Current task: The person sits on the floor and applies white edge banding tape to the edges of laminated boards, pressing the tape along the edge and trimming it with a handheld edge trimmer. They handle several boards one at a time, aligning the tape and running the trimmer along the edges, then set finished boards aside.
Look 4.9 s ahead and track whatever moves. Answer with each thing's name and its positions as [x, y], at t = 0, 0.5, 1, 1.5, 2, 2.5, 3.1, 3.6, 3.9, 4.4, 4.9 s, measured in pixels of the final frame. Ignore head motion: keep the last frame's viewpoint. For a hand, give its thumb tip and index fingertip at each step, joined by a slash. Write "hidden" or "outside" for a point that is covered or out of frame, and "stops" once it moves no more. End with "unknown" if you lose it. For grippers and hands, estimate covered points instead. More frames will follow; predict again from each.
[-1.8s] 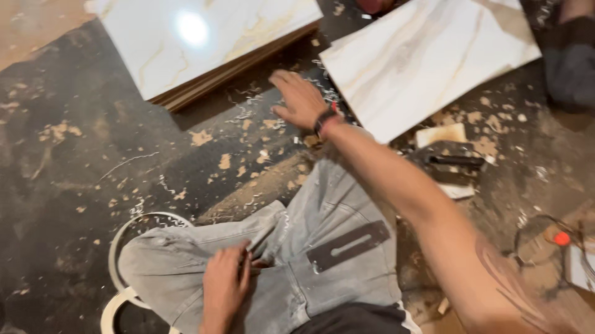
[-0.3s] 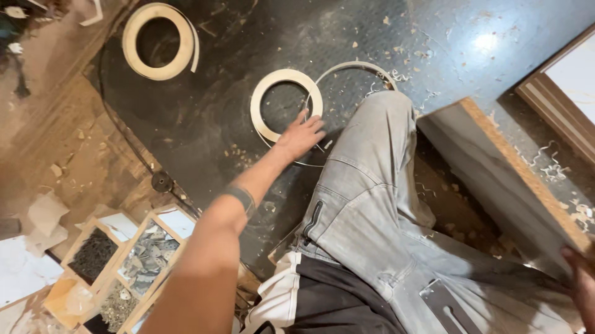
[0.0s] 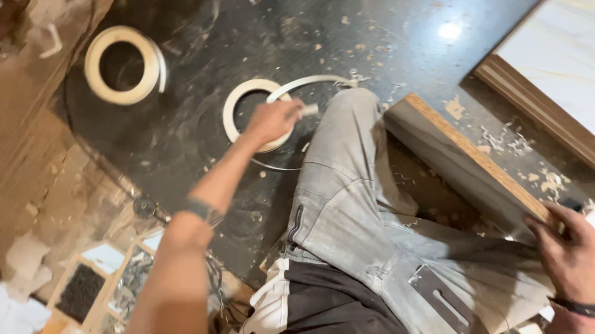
white marble-patterned laminated board: [470, 172] [518, 226] [518, 212] [515, 203] [497, 192] [515, 193] [498, 187] [487, 180] [511, 188] [527, 190] [517, 189]
loose coiled strip of white edge banding: [302, 83] [384, 135] [413, 149] [421, 147] [419, 140] [426, 141] [429, 142] [424, 137] [414, 123] stops
left hand: [300, 117]/[304, 111] [509, 213]/[513, 198] [409, 136]/[419, 119] [449, 174]/[482, 151] [580, 257]/[593, 258] [586, 257]/[594, 256] [589, 259]/[591, 257] [578, 257]/[588, 247] [516, 197]/[517, 189] [488, 169]/[485, 162] [486, 168]/[486, 162]
right hand: [530, 224]/[545, 217] [489, 226]/[523, 204] [572, 279]/[592, 268] [587, 282]/outside [591, 290]/outside outside outside outside outside outside outside

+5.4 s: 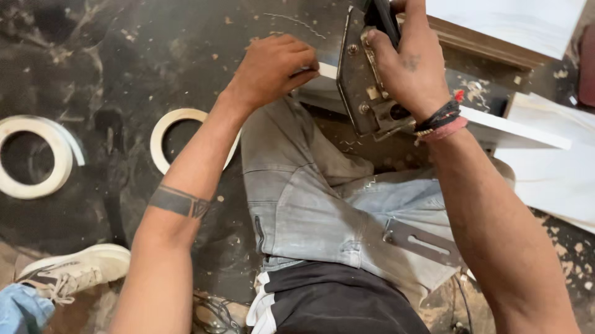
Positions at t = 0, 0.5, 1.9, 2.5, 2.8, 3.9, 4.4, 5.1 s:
white marble-patterned laminated board: [428, 116] [412, 109] [420, 117] [423, 117] [423, 117] [433, 116] [450, 122] [435, 113]
loose coiled strip of white edge banding: [324, 70] [321, 71] [297, 64] [260, 66] [214, 93] [190, 149] stops
black-handled clothes iron: [377, 74] [455, 96] [320, 67] [317, 63] [319, 65] [372, 80] [572, 149] [446, 97]
left hand: [318, 76]/[312, 67] [311, 74]/[304, 68] [306, 56]/[305, 58] [289, 54]/[293, 37] [241, 84]/[240, 70] [301, 75]/[303, 48] [330, 72]/[333, 54] [305, 77]/[308, 60]
right hand: [376, 33]/[397, 7] [475, 71]/[502, 51] [340, 23]/outside [336, 21]/outside [333, 20]/outside [378, 46]/[403, 26] [544, 131]/[565, 128] [453, 70]/[476, 52]

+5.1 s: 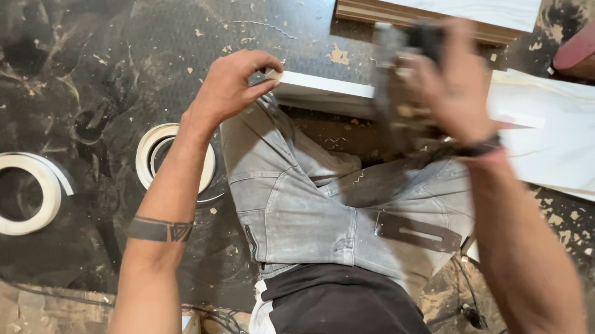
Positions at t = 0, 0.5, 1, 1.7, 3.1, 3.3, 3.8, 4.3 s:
white marble-patterned laminated board: [404, 105] [407, 107] [391, 119] [386, 111] [388, 107] [400, 103] [376, 109] [397, 112]
black-handled clothes iron: [411, 88] [466, 95] [546, 189] [517, 230] stops
left hand: [276, 82]/[276, 65] [281, 92]/[287, 65] [425, 133]/[437, 112] [440, 122]/[438, 109] [319, 57]/[306, 59] [311, 58]/[300, 66] [405, 76]/[380, 49] [351, 63]/[329, 61]
right hand: [419, 59]/[438, 38] [447, 71]/[467, 48] [545, 177]/[555, 171] [501, 131]/[517, 112] [450, 68]/[440, 75] [319, 57]/[322, 45] [522, 74]/[493, 93] [501, 87]/[492, 101]

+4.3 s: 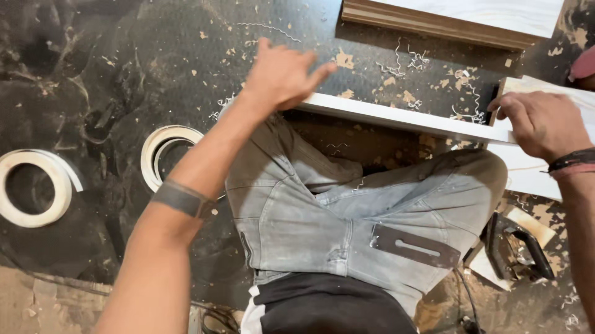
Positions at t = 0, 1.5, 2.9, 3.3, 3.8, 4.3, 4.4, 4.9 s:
white marble-patterned laminated board: [400, 119] [402, 112] [402, 122] [399, 123] [401, 117] [384, 119] [373, 117] [375, 122]
left hand: [348, 72]/[328, 68] [319, 54]/[319, 31] [311, 74]/[309, 60] [312, 76]/[309, 68] [306, 68]/[304, 69] [303, 74]/[300, 63] [315, 89]/[316, 72] [373, 249]/[374, 232]
right hand: [508, 98]/[498, 112] [331, 126]/[352, 59] [539, 143]/[550, 149] [551, 140]/[554, 151] [343, 74]/[338, 74] [546, 80]/[502, 107] [576, 83]/[516, 103] [555, 151]/[520, 134]

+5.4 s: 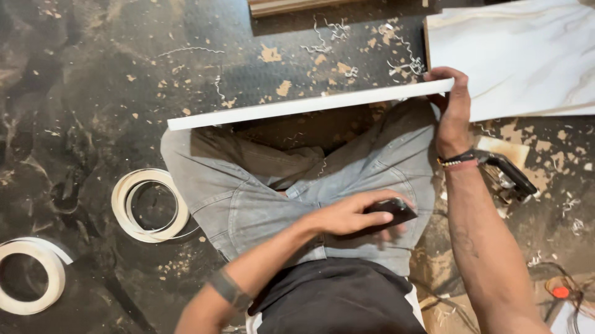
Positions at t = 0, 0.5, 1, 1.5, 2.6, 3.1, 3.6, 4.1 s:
white marble-patterned laminated board: [311, 105] [328, 101] [305, 108] [303, 105] [305, 101] [302, 105] stops
flat slotted metal trimming blade: [383, 215] [233, 90] [353, 59] [334, 48] [327, 73] [226, 75] [411, 72] [224, 97]
left hand: [393, 215]/[412, 207] [272, 99]/[295, 92] [398, 80]/[406, 80] [373, 40]/[388, 9] [221, 127]/[183, 106] [219, 125]/[156, 100] [209, 130]/[186, 109] [215, 131]/[183, 105]
right hand: [467, 78]/[438, 72] [460, 83]/[431, 70] [453, 85]/[430, 76] [462, 80]/[467, 70] [292, 95]/[275, 92] [217, 79]/[214, 75] [370, 103]/[350, 90] [203, 120]/[197, 111]

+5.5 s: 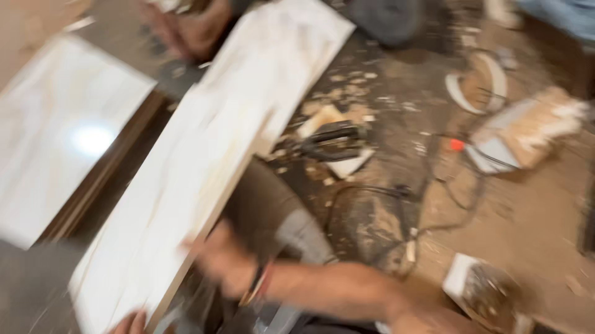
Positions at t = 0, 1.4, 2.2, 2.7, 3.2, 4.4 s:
white marble-patterned laminated board: [172, 204] [241, 121] stops
flat slotted metal trimming blade: hidden [279, 285] [279, 285] [279, 285] [279, 285] [153, 161]
black power cord connector: [402, 193] [402, 193] [364, 131] [360, 129] [358, 126] hidden
left hand: [161, 320]/[141, 300] [199, 331]/[190, 317] [211, 329]/[204, 316] [213, 326]/[205, 316] [214, 326]/[207, 314] [66, 326]/[66, 307]
right hand: [186, 247]/[184, 238] [402, 174]/[419, 185] [370, 134]/[371, 123] [369, 131]/[370, 123] [361, 131]/[365, 111] [154, 168]/[152, 168]

